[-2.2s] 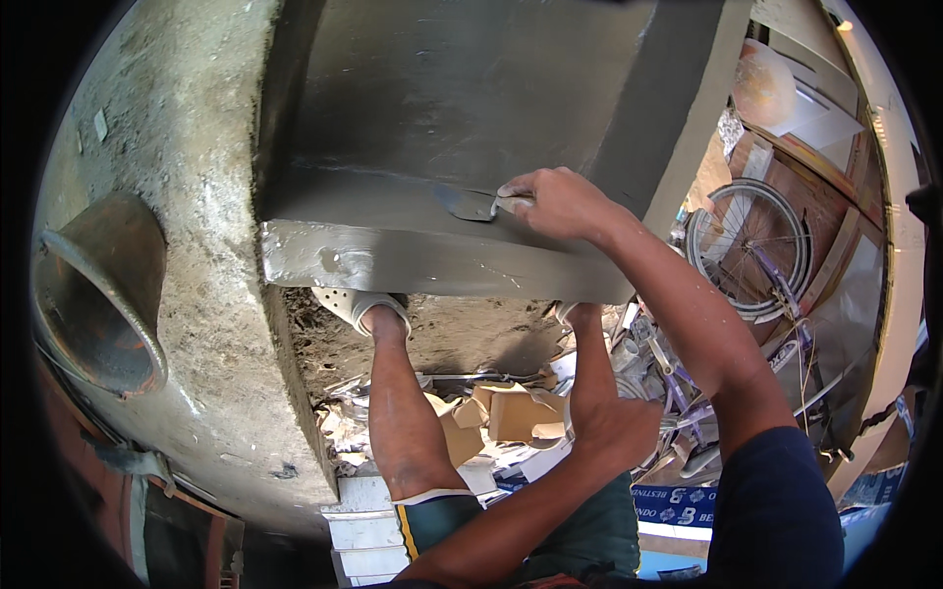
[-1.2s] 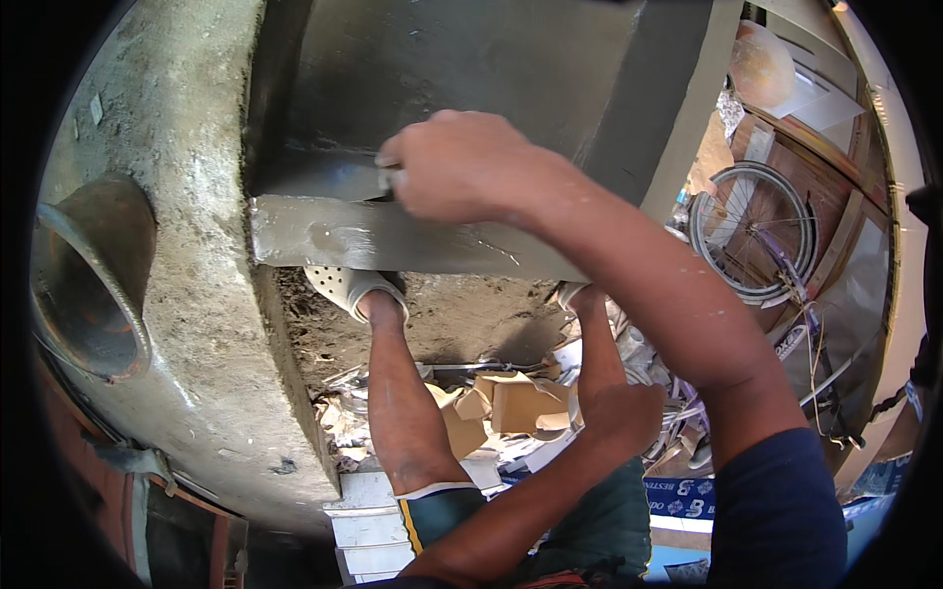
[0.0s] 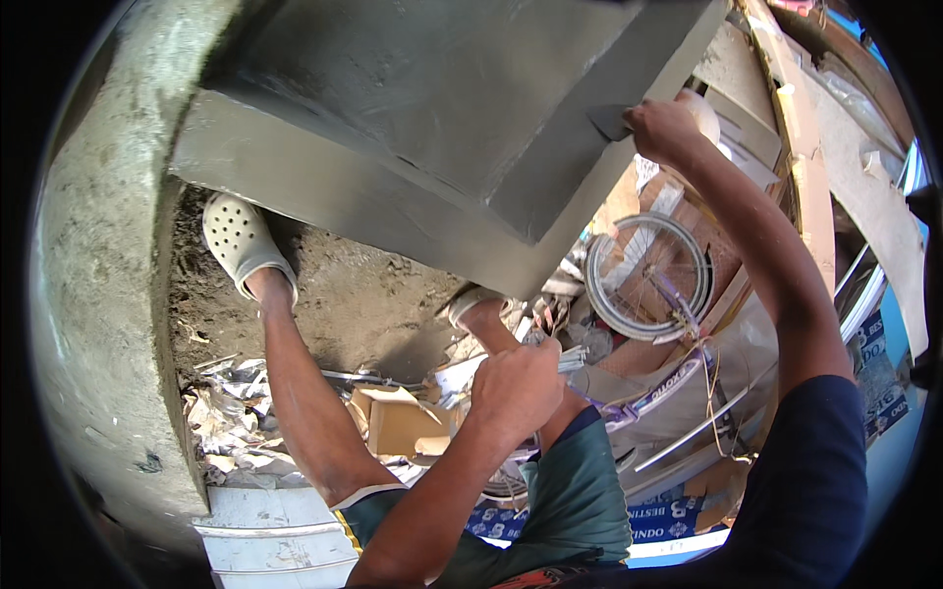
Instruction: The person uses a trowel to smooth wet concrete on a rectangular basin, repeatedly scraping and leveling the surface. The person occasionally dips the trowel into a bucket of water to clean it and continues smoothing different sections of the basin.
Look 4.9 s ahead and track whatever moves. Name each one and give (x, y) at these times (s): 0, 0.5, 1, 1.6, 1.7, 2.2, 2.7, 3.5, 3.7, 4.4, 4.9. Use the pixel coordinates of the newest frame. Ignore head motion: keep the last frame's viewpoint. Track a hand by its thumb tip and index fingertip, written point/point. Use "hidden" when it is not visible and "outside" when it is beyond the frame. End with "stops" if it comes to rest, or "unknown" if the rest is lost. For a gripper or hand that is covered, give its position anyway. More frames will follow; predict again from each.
pointed trowel with wooden handle: (614, 124) hidden hidden (425, 58) (528, 119) (630, 227) (612, 155) (624, 120) (586, 168) (588, 151) (537, 228)
small bundle of gray metal pieces: (533, 340) (556, 301) (595, 292) (563, 332) (558, 334) (549, 350) (554, 345) (546, 330) (550, 329) stops
left hand: (553, 377)/(542, 370) (531, 321)/(528, 311) (571, 303)/(566, 294) (559, 339)/(546, 333) (554, 344)/(540, 341) (545, 361)/(530, 355) (547, 356)/(533, 352) (535, 341)/(525, 342) (537, 340)/(525, 341) (542, 336)/(528, 339) (546, 337)/(531, 339)

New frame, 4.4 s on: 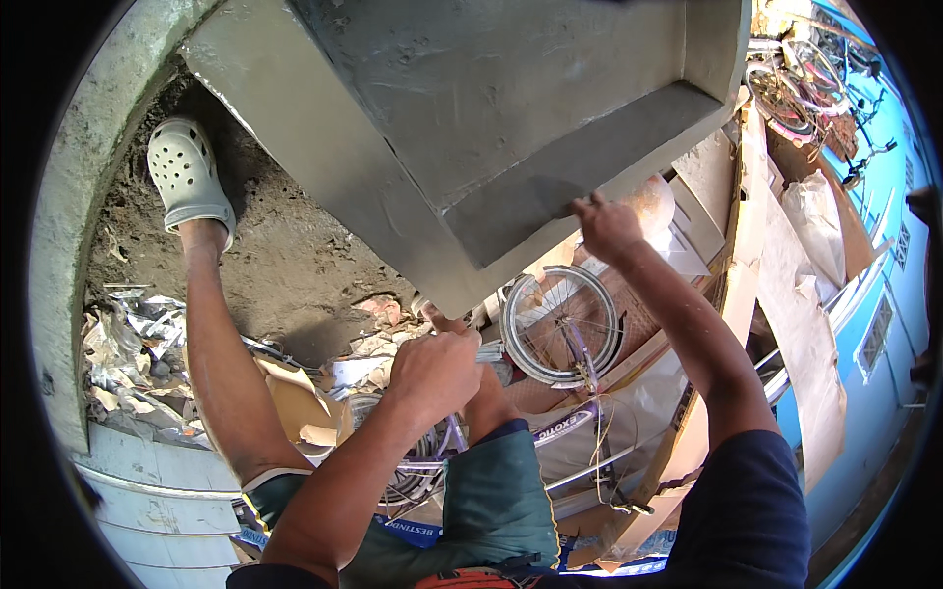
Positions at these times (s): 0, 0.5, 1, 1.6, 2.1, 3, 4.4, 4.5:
pointed trowel with wooden handle: (560, 200) (490, 255) (592, 185) (580, 185) (481, 229) (502, 205) (520, 229) (511, 228)
small bundle of gray metal pieces: (488, 352) (490, 355) (489, 355) (488, 353) (496, 349) (505, 352) (524, 356) (524, 348)
left hand: (475, 358)/(459, 358) (479, 360)/(462, 358) (477, 360)/(461, 357) (477, 356)/(458, 359) (483, 357)/(469, 354) (490, 358)/(475, 358) (508, 367)/(494, 360) (509, 365)/(495, 358)
right hand: (584, 222)/(573, 206) (531, 285)/(515, 267) (611, 211)/(601, 198) (602, 196)/(594, 187) (517, 231)/(506, 225) (545, 210)/(531, 204) (558, 234)/(553, 236) (554, 236)/(546, 237)

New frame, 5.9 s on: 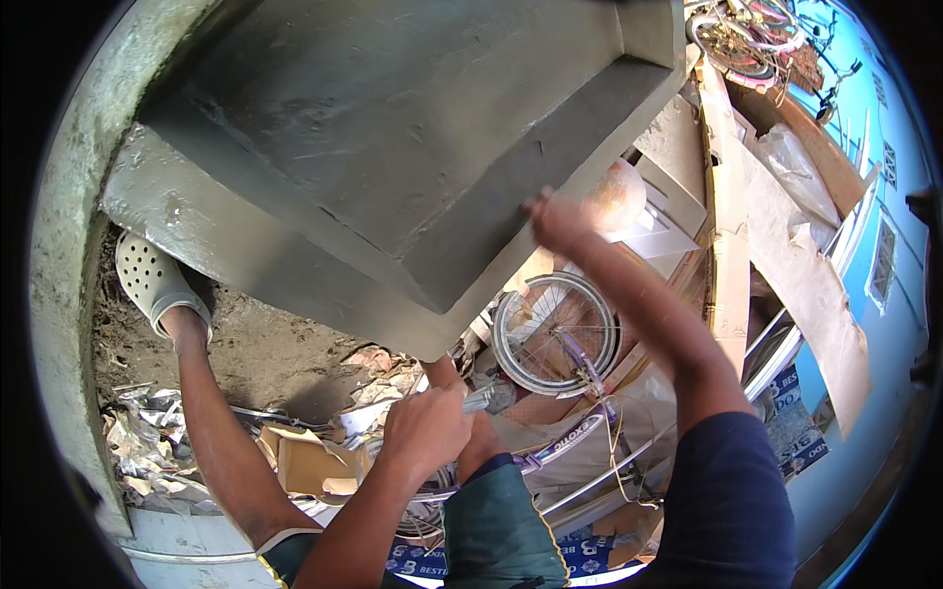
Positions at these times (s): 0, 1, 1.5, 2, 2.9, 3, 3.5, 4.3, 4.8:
pointed trowel with wooden handle: (513, 206) (557, 197) (496, 273) (566, 178) (502, 257) (491, 291) (473, 303) (597, 158) (494, 290)
small bundle of gray metal pieces: (476, 401) (485, 395) (485, 396) (487, 400) (491, 395) (481, 384) (447, 379) (438, 384) (451, 380)
left hand: (463, 410)/(451, 408) (476, 408)/(460, 403) (474, 411)/(461, 404) (476, 414)/(462, 410) (481, 406)/(466, 400) (474, 395)/(457, 390) (459, 383)/(438, 385) (448, 391)/(427, 393) (462, 388)/(442, 384)
right hand: (542, 219)/(532, 208) (586, 207)/(580, 201) (552, 275)/(535, 268) (597, 184)/(590, 182) (556, 270)/(547, 259) (548, 323)/(540, 299) (499, 340)/(503, 325) (604, 189)/(594, 190) (519, 333)/(521, 314)

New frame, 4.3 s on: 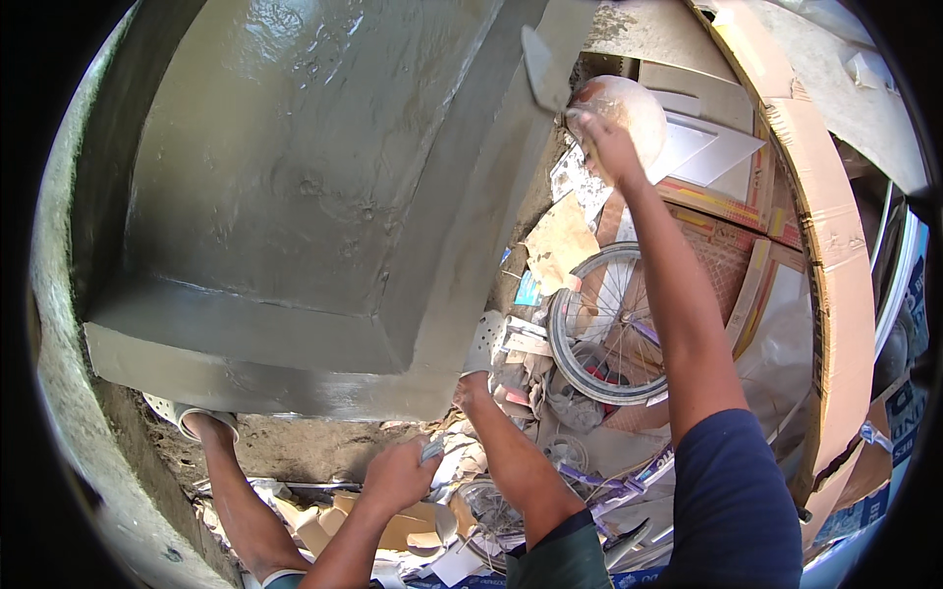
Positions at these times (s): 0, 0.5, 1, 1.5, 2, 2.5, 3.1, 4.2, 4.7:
pointed trowel with wooden handle: (550, 88) (466, 321) (404, 182) (409, 356) (709, 400) outside outside outside outside
small bundle of gray metal pieces: (432, 449) (429, 448) (419, 448) (371, 428) (278, 476) (303, 378) (408, 311) (380, 286) (374, 283)
left hand: (440, 457)/(425, 459) (437, 458)/(424, 452) (422, 459)/(409, 453) (373, 437)/(365, 433) (285, 470)/(285, 464) (313, 364)/(315, 395) (418, 276)/(413, 313) (388, 256)/(379, 292) (382, 253)/(374, 289)
right hand: (579, 122)/(576, 129) (515, 366)/(518, 338) (459, 211)/(463, 179) (454, 440)/(469, 407) (687, 473)/(692, 453) (759, 69)/(744, 43) outside outside outside

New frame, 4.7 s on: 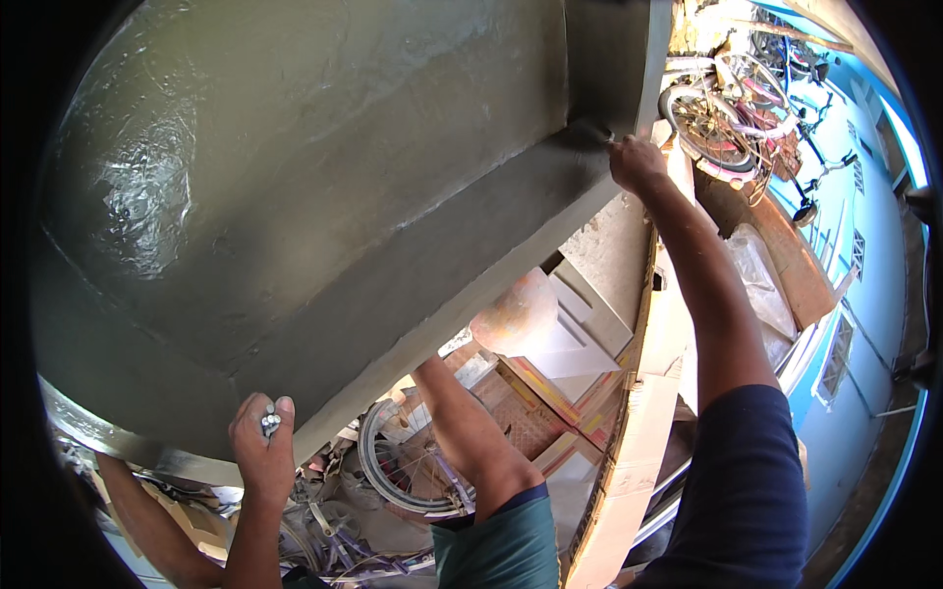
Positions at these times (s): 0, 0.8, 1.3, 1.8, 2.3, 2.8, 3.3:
pointed trowel with wooden handle: (592, 133) (612, 1) (601, 139) (624, 71) (602, 100) (625, 63) (639, 59)
small bundle of gray metal pieces: (270, 423) (264, 411) (258, 405) (254, 404) (263, 402) stops
left hand: (283, 400)/(267, 424) (276, 391)/(260, 414) (270, 386)/(255, 412) (267, 384)/(255, 416) (274, 384)/(260, 408) stops
right hand: (612, 148)/(615, 151) (633, 19)/(627, 16) (625, 158)/(620, 154) (648, 91)/(641, 83) (616, 114)/(623, 124) (654, 80)/(644, 65) (669, 90)/(664, 78)

